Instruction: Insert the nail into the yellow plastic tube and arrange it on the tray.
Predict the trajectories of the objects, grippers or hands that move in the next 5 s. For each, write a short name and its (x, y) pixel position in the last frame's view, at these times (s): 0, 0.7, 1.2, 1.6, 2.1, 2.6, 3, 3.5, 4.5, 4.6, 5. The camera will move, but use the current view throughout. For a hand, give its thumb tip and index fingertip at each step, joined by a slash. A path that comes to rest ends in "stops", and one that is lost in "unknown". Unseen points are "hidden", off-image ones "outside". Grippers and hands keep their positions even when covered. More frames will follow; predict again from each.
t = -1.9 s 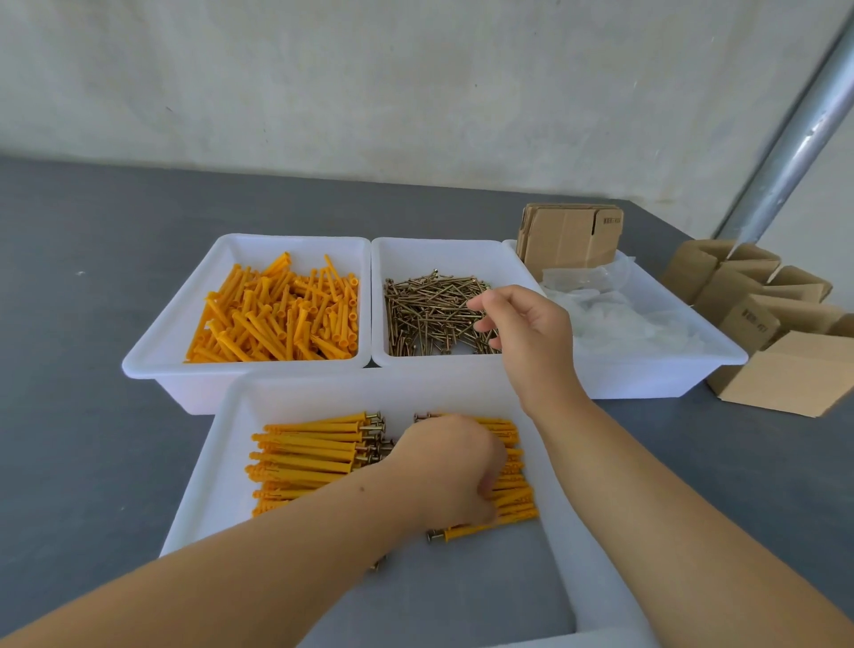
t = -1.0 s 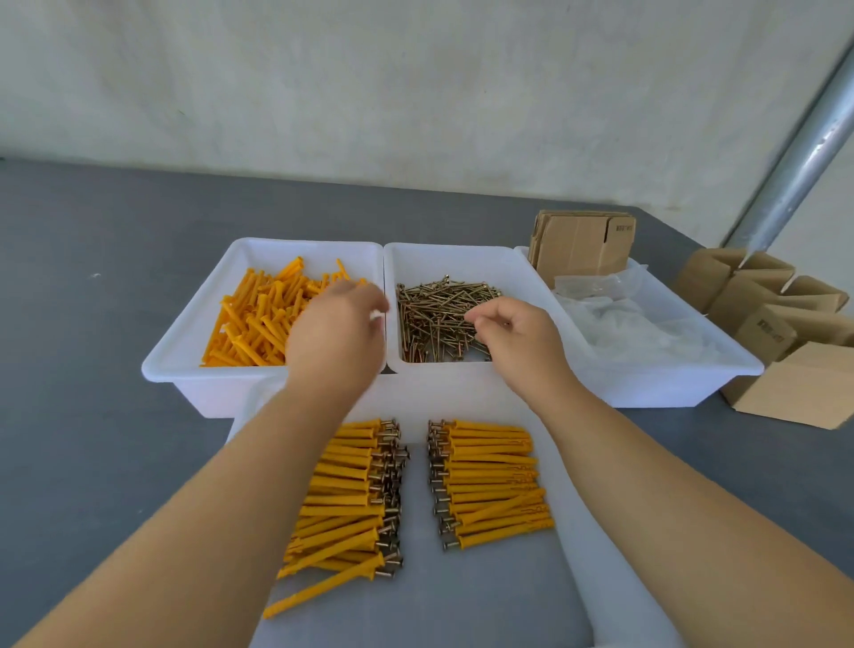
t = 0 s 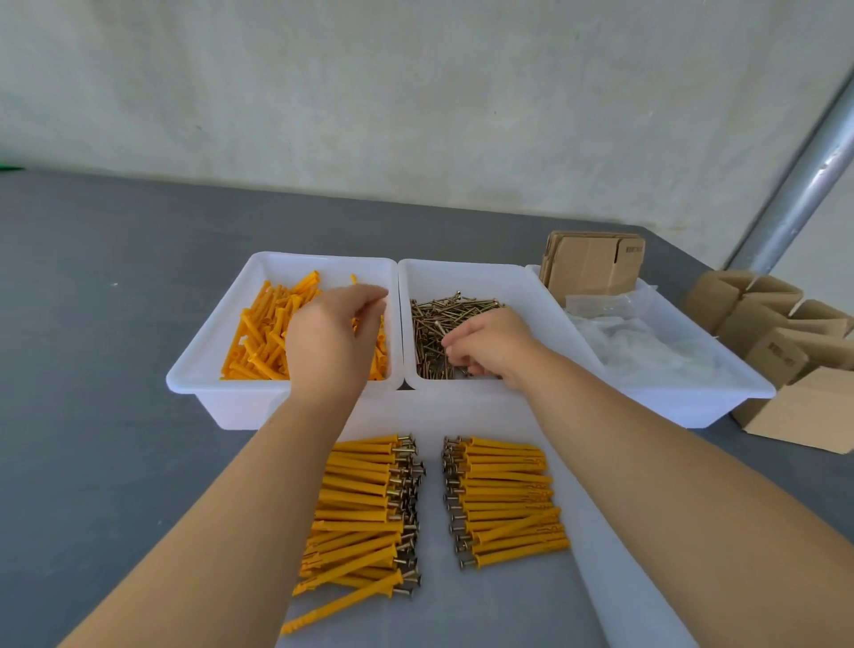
yellow plastic tube: (356, 305) (465, 433) (471, 424) (507, 454) hidden hidden hidden hidden hidden hidden hidden
long metal nail: hidden (499, 327) (481, 374) hidden hidden hidden hidden hidden hidden hidden hidden
long metal nail: hidden hidden hidden hidden hidden hidden hidden hidden (489, 326) (488, 338) (493, 350)
left hand: (373, 297)/(377, 289) (481, 378)/(468, 371) (490, 374)/(478, 344) (504, 457)/(501, 448) (488, 477)/(498, 482) (364, 338)/(369, 338) (366, 352)/(354, 382) (358, 358)/(350, 387) (458, 351)/(463, 330) (462, 354)/(466, 338) (462, 361)/(469, 358)
right hand: (456, 358)/(444, 347) (484, 346)/(511, 283) (504, 317)/(478, 334) (542, 306)/(511, 316) (535, 317)/(509, 319) (501, 333)/(483, 331) (443, 377)/(439, 370) (437, 365)/(446, 369) (523, 326)/(507, 318) (522, 331)/(503, 328) (523, 327)/(502, 332)

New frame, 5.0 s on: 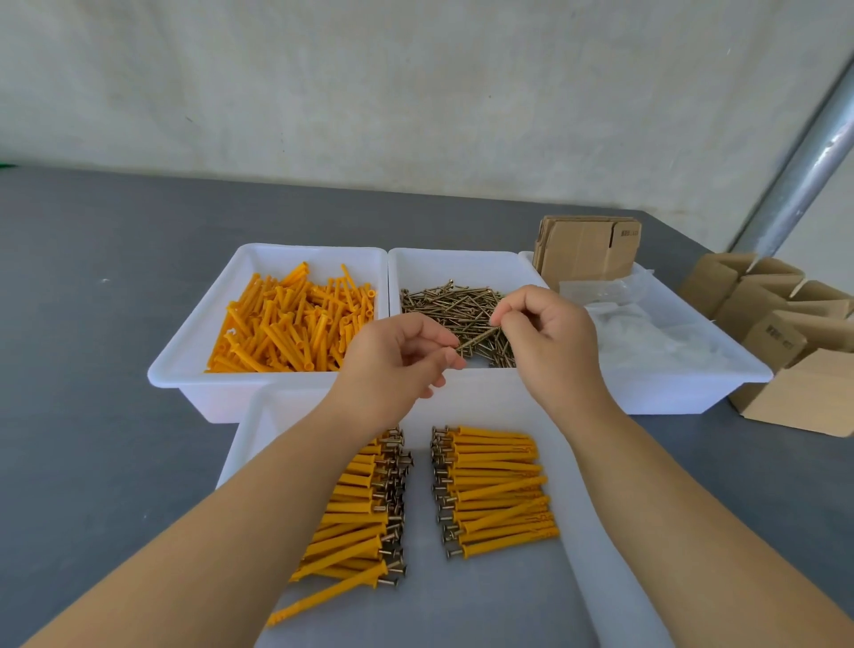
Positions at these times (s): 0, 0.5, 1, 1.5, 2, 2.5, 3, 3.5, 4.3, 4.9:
yellow plastic tube: hidden (485, 422) (504, 488) (510, 478) (503, 482) stops
long metal nail: (478, 338) (468, 365) hidden hidden hidden hidden hidden hidden hidden hidden
yellow plastic tube: hidden hidden hidden hidden hidden hidden (359, 348) (344, 305) (451, 361) (453, 375)
long metal nail: hidden hidden hidden hidden hidden hidden hidden (468, 307) (472, 327) (504, 313)
left hand: (446, 350)/(453, 347) (472, 367)/(477, 353) (483, 457)/(498, 456) (455, 460)/(456, 460) (496, 386)/(458, 402) (355, 344)/(342, 366) (368, 345)/(370, 347) (360, 275)/(371, 266) (439, 401)/(482, 339) (451, 365)/(471, 383)
right hand: (508, 314)/(486, 320) (524, 294)/(510, 273) (521, 298)/(506, 279) (513, 304)/(501, 286) (508, 308)/(495, 291) (451, 354)/(445, 347) (431, 369)/(428, 368) (471, 317)/(468, 280) (457, 349)/(478, 287) (486, 326)/(526, 272)

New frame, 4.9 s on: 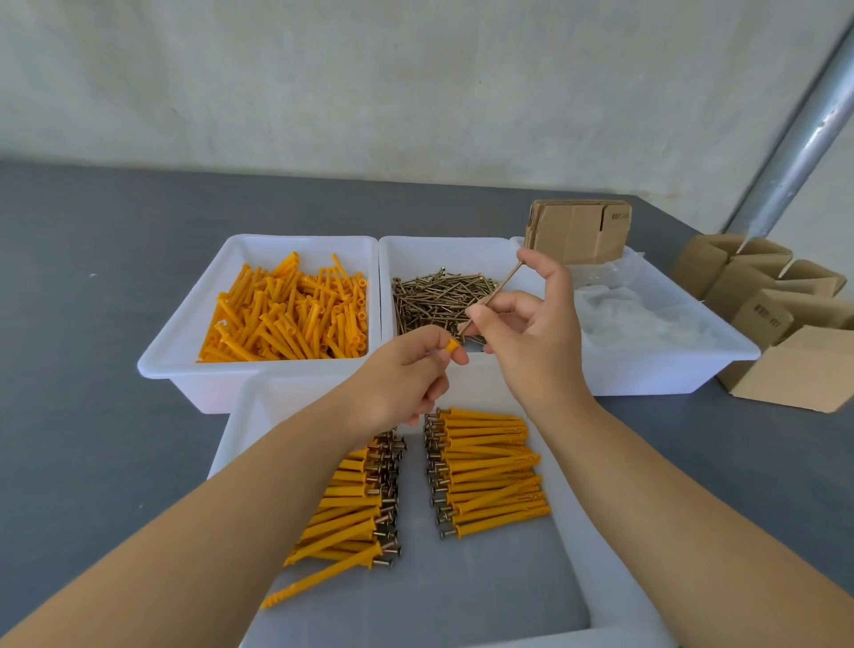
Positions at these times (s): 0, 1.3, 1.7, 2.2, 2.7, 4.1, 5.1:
yellow plastic tube: hidden hidden hidden hidden (337, 327) (445, 349) hidden
left hand: (441, 349)/(461, 366) (482, 374)/(466, 377) (326, 334)/(320, 353) (336, 330)/(341, 336) (340, 324)/(344, 309) (450, 341)/(460, 365) (483, 413)/(484, 418)
right hand: (474, 309)/(513, 254) (515, 289)/(490, 294) (464, 313)/(447, 308) (411, 359)/(416, 355) (425, 336)/(425, 334) (466, 309)/(490, 243) (497, 293)/(475, 285)

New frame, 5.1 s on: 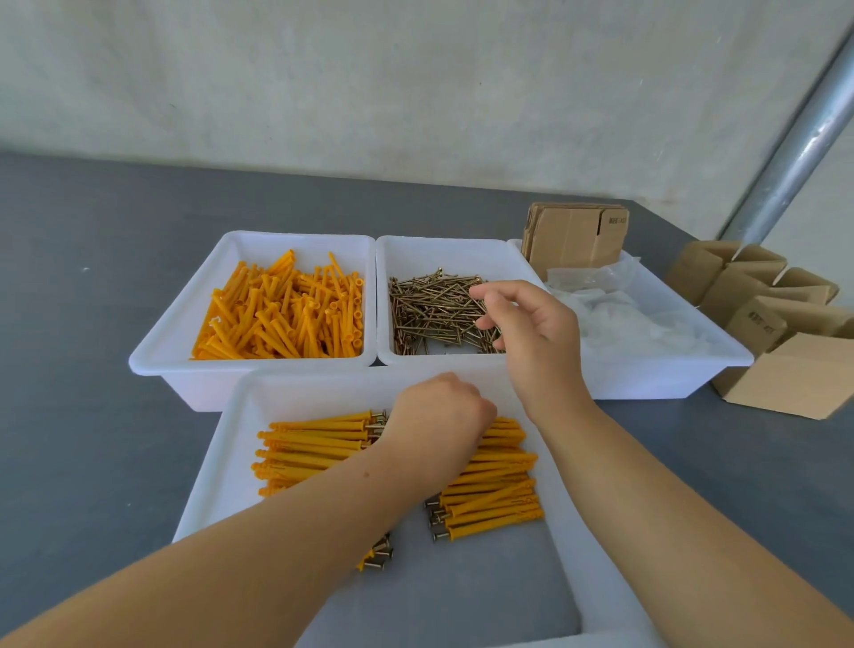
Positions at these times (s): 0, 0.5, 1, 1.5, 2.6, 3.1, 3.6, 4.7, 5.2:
yellow plastic tube: hidden hidden hidden hidden hidden hidden hidden (360, 315) (421, 327)
left hand: (478, 415)/(479, 420) (436, 327)/(434, 336) (345, 324)/(321, 359) (337, 328)/(321, 361) (333, 325)/(333, 338) (333, 326)/(336, 339) (333, 328)/(332, 350) (360, 277)/(370, 259) (413, 324)/(395, 319)
right hand: (495, 295)/(473, 287) (492, 304)/(471, 291) (463, 320)/(442, 309) (433, 337)/(437, 281) (443, 352)/(419, 327) (458, 293)/(456, 300) (389, 326)/(419, 306) (469, 296)/(474, 265) (458, 305)/(447, 274)

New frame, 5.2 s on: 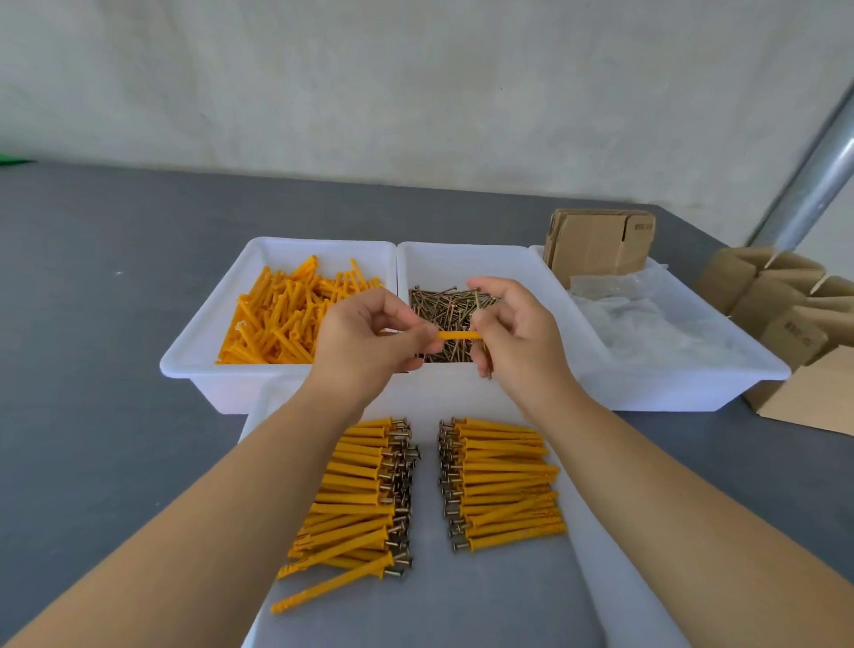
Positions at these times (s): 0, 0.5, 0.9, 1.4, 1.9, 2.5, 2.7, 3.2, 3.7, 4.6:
yellow plastic tube: (443, 335) (442, 357) (441, 373) (475, 403) (512, 436) hidden hidden hidden hidden hidden
long metal nail: (478, 317) (475, 318) (485, 319) (467, 340) hidden hidden hidden hidden hidden hidden
left hand: (435, 332)/(417, 327) (459, 340)/(485, 340) (449, 358)/(471, 372) (467, 336)/(478, 317) (491, 416)/(495, 414) (491, 436)/(497, 425) (431, 332)/(435, 329) (365, 338)/(355, 372) (368, 333)/(351, 374) (354, 305)/(379, 261)
right hand: (480, 313)/(470, 282) (477, 307)/(462, 291) (509, 294)/(507, 280) (492, 289)/(471, 319) (532, 282)/(504, 298) (516, 296)/(497, 306) (499, 302)/(484, 309) (483, 354)/(480, 348) (495, 332)/(487, 333) (502, 299)/(495, 298)

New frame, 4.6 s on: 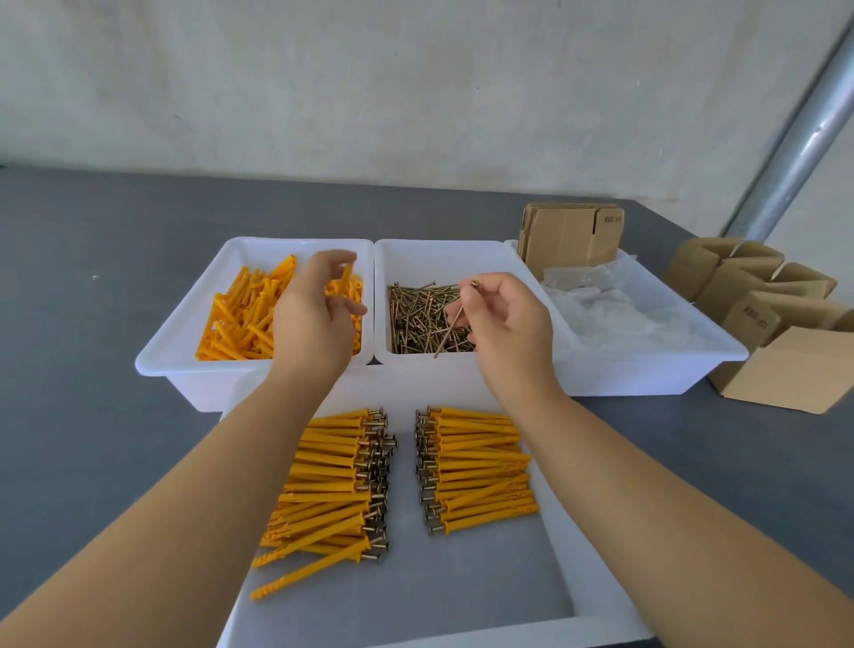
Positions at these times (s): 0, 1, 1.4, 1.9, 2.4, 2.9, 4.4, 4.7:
yellow plastic tube: (347, 287) (400, 391) (399, 379) (481, 430) hidden hidden hidden hidden
long metal nail: (454, 321) (463, 308) (426, 327) hidden hidden hidden hidden hidden
left hand: (327, 299)/(351, 255) (426, 346)/(435, 336) (426, 332)/(428, 299) (455, 411)/(464, 413) (402, 321)/(399, 325) (336, 335)/(316, 364) (413, 324)/(414, 312) (416, 338)/(414, 314)
right hand: (470, 289)/(462, 287) (483, 276)/(477, 275) (447, 286)/(421, 296) (491, 288)/(470, 281) (473, 297)/(453, 293) (445, 352)/(452, 352) (430, 318)/(410, 307) (430, 321)/(412, 312)

